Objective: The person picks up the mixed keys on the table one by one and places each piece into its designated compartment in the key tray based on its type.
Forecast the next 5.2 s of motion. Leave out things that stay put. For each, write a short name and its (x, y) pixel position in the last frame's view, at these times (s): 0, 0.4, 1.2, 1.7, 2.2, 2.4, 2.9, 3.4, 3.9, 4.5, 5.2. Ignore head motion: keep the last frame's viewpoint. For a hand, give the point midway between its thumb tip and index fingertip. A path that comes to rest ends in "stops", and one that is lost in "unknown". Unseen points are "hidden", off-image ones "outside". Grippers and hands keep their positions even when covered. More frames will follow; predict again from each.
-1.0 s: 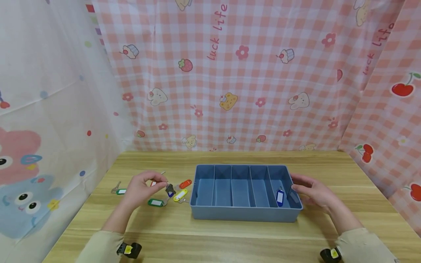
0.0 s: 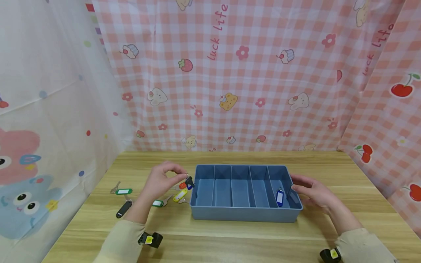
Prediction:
key with blue tag: (189, 183) (198, 181) (221, 184) (234, 185) (246, 187) (252, 188) (265, 190) (276, 191) (283, 189) (286, 186) (285, 184)
left hand: (187, 173) (196, 171) (219, 173) (232, 174) (244, 176) (249, 177) (263, 180) (275, 180) (280, 179) (284, 175) (281, 172)

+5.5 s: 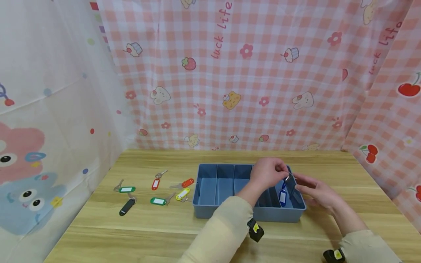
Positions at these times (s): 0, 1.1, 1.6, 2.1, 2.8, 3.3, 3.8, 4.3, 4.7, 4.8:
key with blue tag: (287, 184) (285, 195) stops
left hand: (283, 171) (284, 168) (277, 170) (265, 170) (240, 164) (221, 161) (208, 162) (193, 166) (183, 170) (180, 171)

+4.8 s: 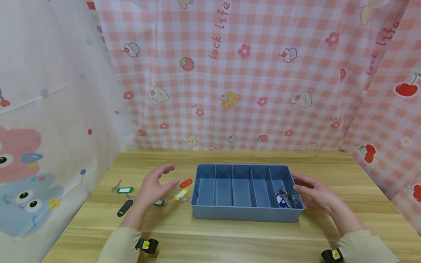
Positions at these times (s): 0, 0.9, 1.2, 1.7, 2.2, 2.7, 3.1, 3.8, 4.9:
left hand: (178, 171) (168, 188) (166, 193) (168, 199) (167, 201) (166, 201) (166, 201) (164, 196) (164, 189)

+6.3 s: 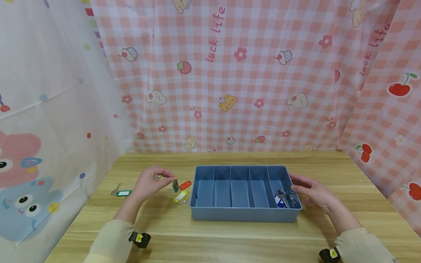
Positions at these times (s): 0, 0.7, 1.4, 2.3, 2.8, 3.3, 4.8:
key with green tag: (176, 186) (187, 179) (202, 175) (222, 178) (235, 179) (248, 181) (265, 181)
left hand: (175, 176) (186, 170) (200, 166) (221, 169) (235, 169) (247, 170) (264, 170)

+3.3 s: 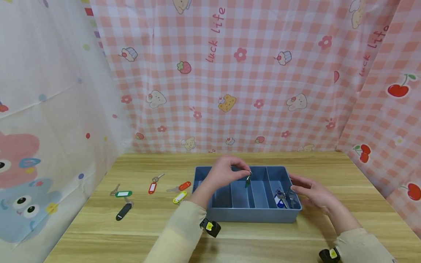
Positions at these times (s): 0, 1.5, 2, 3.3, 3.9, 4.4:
key with green tag: (248, 181) (265, 181) (265, 181) (259, 199) stops
left hand: (247, 170) (264, 170) (263, 171) (261, 168) (255, 171) (245, 171)

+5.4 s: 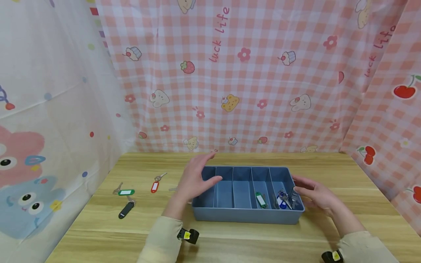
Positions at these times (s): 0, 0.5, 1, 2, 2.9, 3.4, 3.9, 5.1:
left hand: (218, 164) (203, 164) (189, 166) (158, 172) (127, 175) (121, 182) (122, 187) (124, 191)

